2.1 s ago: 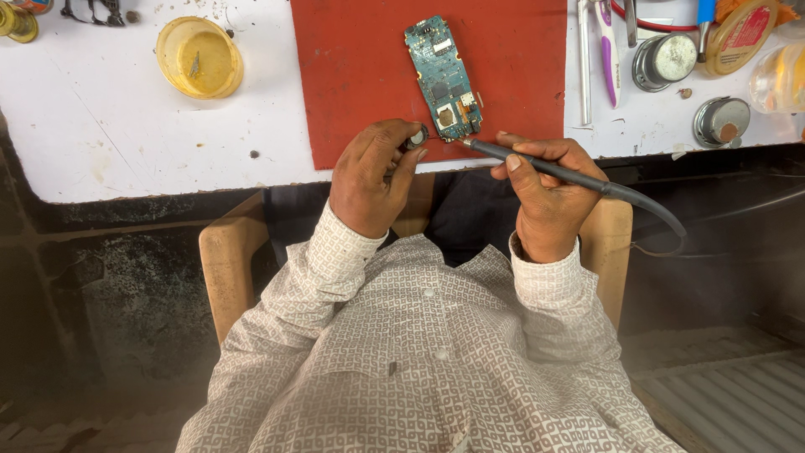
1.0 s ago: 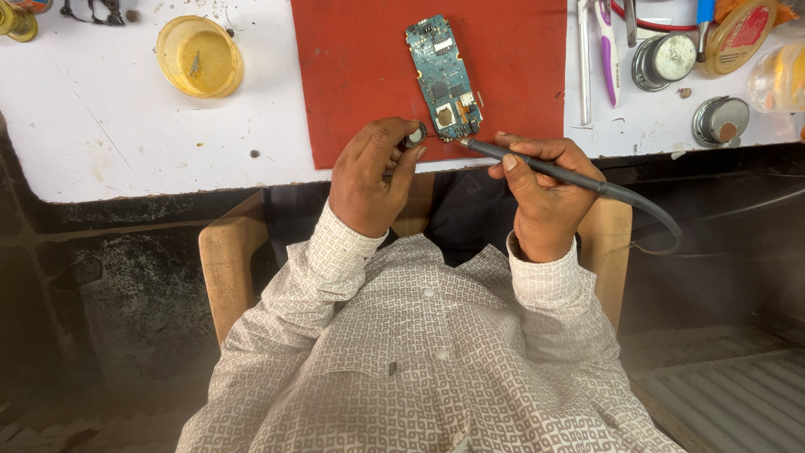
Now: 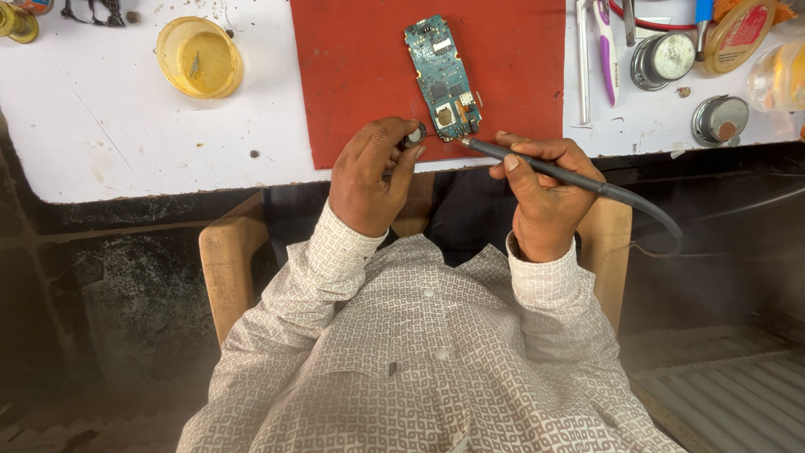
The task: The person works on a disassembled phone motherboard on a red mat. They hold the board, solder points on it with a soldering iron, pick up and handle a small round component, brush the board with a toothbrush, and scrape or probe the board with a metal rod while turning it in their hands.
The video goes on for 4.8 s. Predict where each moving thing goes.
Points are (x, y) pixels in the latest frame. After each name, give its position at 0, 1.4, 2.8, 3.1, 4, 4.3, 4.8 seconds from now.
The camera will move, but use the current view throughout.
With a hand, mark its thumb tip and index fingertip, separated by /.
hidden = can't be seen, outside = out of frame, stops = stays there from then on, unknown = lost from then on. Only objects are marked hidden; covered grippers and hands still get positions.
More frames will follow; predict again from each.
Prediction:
grey soldering iron: (543, 166) hidden (541, 193) (535, 192) (534, 184) stops
left hand: (421, 148)/(414, 124) (412, 134)/(413, 122) (423, 155)/(414, 136) stops
right hand: (510, 154)/(525, 148) outside (506, 177)/(514, 161) (497, 173)/(504, 162) (488, 164)/(495, 153) stops

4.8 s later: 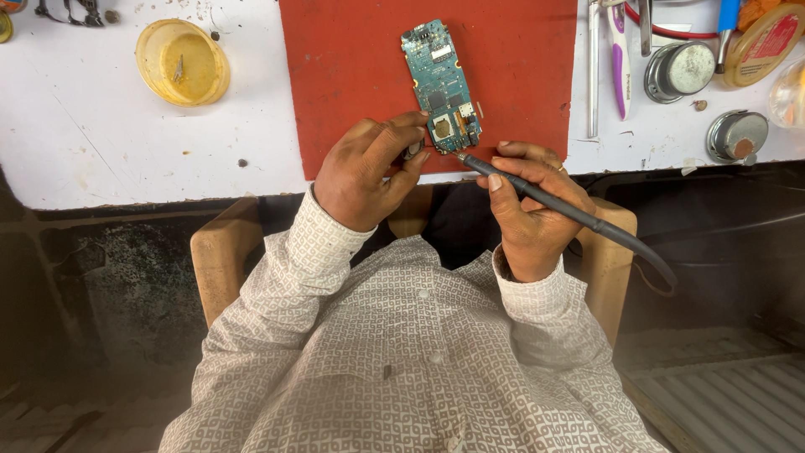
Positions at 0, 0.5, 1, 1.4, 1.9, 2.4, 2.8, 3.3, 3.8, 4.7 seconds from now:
grey soldering iron: (536, 193) (536, 192) (537, 193) (546, 193) (535, 193) (533, 192) (533, 192) (535, 193) (538, 193) (555, 181)
right hand: (488, 171)/(497, 159) (491, 169)/(497, 160) (492, 169)/(500, 160) (505, 174)/(509, 167) (490, 170)/(497, 161) (487, 170)/(496, 160) (487, 169)/(495, 162) (488, 167)/(497, 159) (494, 168)/(501, 160) (517, 162)/(524, 150)

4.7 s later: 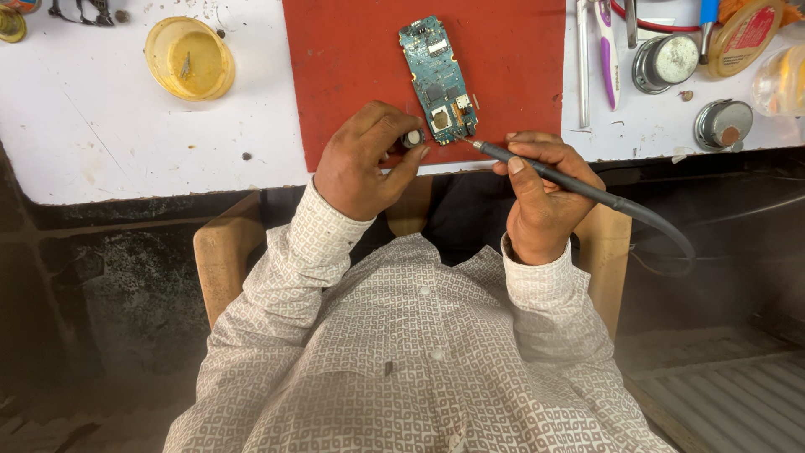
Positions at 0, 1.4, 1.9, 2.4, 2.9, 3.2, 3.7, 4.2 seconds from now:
grey soldering iron: (551, 174) (546, 171) (545, 171) (540, 174) (497, 179) stops
small round black and silver speaker: (413, 138) hidden (402, 117) (407, 127) (409, 127) (411, 127) hidden hidden
left hand: (424, 150)/(418, 127) (417, 104)/(416, 99) (409, 133)/(410, 126) (407, 135)/(408, 118) (415, 145)/(420, 132) (413, 146)/(420, 131) (418, 149)/(418, 134) (429, 145)/(432, 130)
right hand: (513, 156)/(520, 145) (508, 154)/(515, 143) (508, 154)/(516, 143) (504, 155)/(511, 144) (476, 163)/(476, 140) stops

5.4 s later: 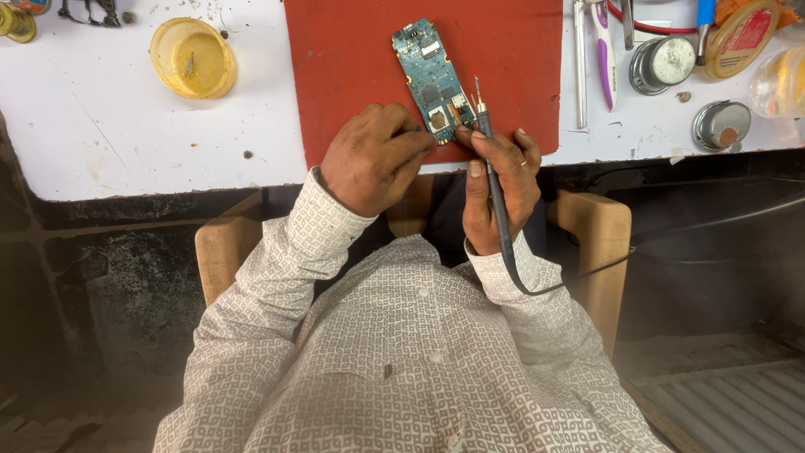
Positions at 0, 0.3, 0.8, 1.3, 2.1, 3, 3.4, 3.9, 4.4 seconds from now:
grey soldering iron: (493, 179) (511, 184) (546, 194) (528, 185) (528, 182) (528, 186) (526, 190) (512, 204) (508, 205)
left hand: (422, 147)/(429, 138) (410, 149)/(406, 120) (413, 143)/(416, 132) (409, 149)/(421, 136) stops
right hand: (474, 159)/(473, 139) (489, 167)/(493, 136) (504, 174)/(508, 160) (486, 167)/(487, 156) (489, 163)/(488, 154) (486, 165)/(486, 154) (485, 168)/(490, 157) (474, 182)/(484, 170) (469, 184)/(480, 175)

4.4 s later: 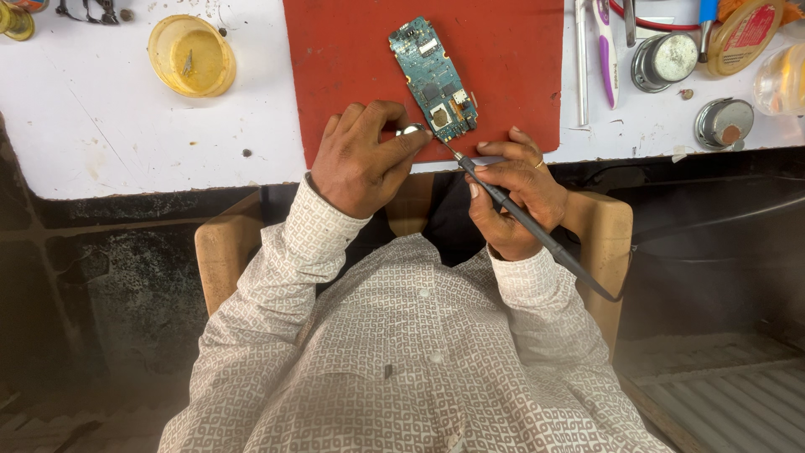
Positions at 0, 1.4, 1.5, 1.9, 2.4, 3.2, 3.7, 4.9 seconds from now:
grey soldering iron: (508, 204) (518, 196) (514, 197) (530, 187) (526, 203) (515, 185) stops
left hand: (411, 150)/(424, 135) (414, 144)/(421, 133) (417, 145)/(420, 129) (424, 146)/(420, 137) (408, 138)/(404, 133) (408, 132)/(404, 129) stops
right hand: (470, 182)/(481, 173) (486, 171)/(497, 164) (483, 170)/(493, 163) (496, 162)/(500, 157) (492, 173)/(498, 171) (470, 167)/(483, 156) stops

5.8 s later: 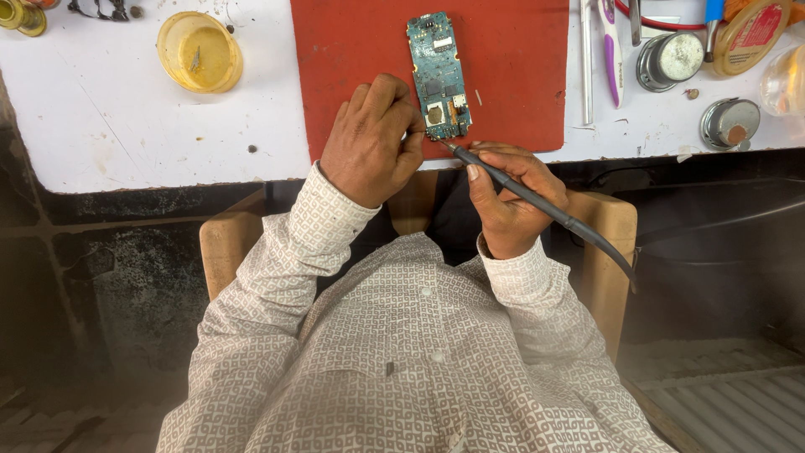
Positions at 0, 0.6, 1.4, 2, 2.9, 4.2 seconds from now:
grey soldering iron: (514, 186) (514, 188) (513, 188) (513, 188) (528, 177) (523, 169)

